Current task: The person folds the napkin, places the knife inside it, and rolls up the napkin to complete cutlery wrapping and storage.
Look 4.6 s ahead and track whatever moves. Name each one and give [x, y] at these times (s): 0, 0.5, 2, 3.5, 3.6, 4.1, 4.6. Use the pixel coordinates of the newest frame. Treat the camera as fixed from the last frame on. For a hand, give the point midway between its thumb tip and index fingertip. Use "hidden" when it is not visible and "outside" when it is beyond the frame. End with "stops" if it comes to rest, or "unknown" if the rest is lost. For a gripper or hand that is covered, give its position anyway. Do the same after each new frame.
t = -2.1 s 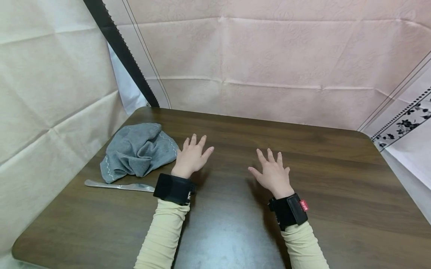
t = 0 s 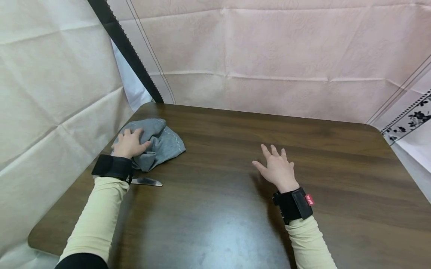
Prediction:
gray cloth napkin with white stitching: [149, 146] [151, 144] [187, 147] [229, 155] [232, 155] [241, 158] [237, 161]
left hand: [145, 135] [146, 140] [183, 145] [228, 155] [230, 155] [240, 158] [226, 152]

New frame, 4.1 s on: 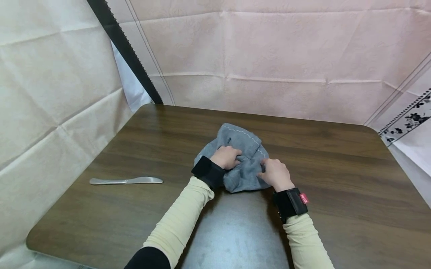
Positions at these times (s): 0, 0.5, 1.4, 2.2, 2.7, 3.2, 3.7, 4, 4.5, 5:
gray cloth napkin with white stitching: [240, 159] [237, 161] [239, 162] [243, 159] [247, 156] [251, 156] [252, 156] [251, 155] [251, 156] [252, 159]
left hand: [239, 159] [225, 153] [203, 166] [197, 163] [187, 164] [186, 163] [191, 155] [228, 144] [229, 141] [228, 146]
right hand: [258, 170] [257, 176] [271, 173] [289, 172] [302, 178] [307, 181] [307, 180] [307, 180] [307, 185] [299, 171]

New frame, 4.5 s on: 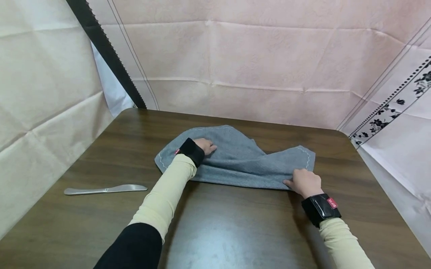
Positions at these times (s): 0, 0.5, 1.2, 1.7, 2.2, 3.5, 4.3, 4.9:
left hand: [215, 146] [214, 150] [213, 151] [213, 151] [213, 151] [170, 144] [174, 128] [184, 154]
right hand: [289, 186] [282, 173] [255, 150] [279, 150] [273, 148] [266, 153] stops

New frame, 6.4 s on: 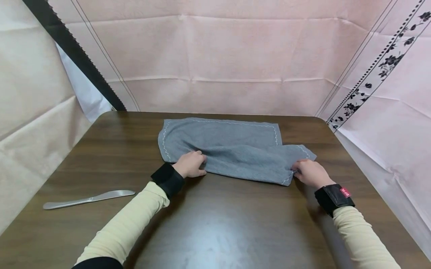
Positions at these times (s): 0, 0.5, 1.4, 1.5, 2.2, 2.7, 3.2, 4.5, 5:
gray cloth napkin with white stitching: [230, 149] [223, 147] [223, 144] [223, 144] [225, 146] [224, 165] [221, 171] [221, 171] [222, 174]
left hand: [203, 169] [240, 169] [241, 164] [238, 164] [182, 161] [158, 193] [172, 172] [169, 178] [166, 182]
right hand: [293, 172] [273, 161] [273, 156] [273, 157] [287, 154] [277, 205] unknown

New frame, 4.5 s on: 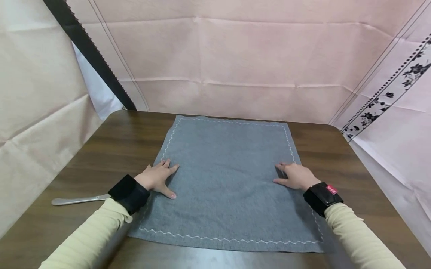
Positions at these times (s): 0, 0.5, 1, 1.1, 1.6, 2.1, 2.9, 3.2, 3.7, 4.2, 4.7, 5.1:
left hand: [176, 181] [173, 184] [176, 178] [180, 172] [192, 139] [190, 138] [147, 223] [136, 236] [142, 214] [155, 200] [172, 193] [177, 187]
right hand: [274, 172] [277, 179] [268, 180] [264, 179] unknown

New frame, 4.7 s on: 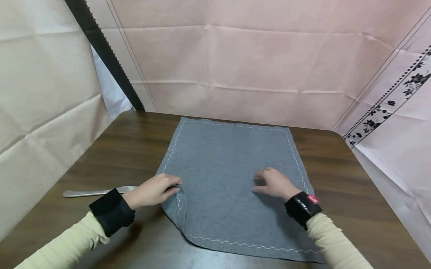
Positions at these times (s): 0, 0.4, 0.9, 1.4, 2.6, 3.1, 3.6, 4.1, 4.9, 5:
gray cloth napkin with white stitching: [233, 183] [235, 182] [237, 180] [238, 184] [244, 179] [246, 177] [248, 176] [253, 174] [259, 168] [260, 168]
left hand: [178, 191] [183, 185] [182, 186] [189, 198] [209, 198] unknown
right hand: [249, 184] [190, 188] [197, 181] [219, 162] [252, 148] [252, 147] [260, 144] [269, 140] [279, 135] [280, 134]

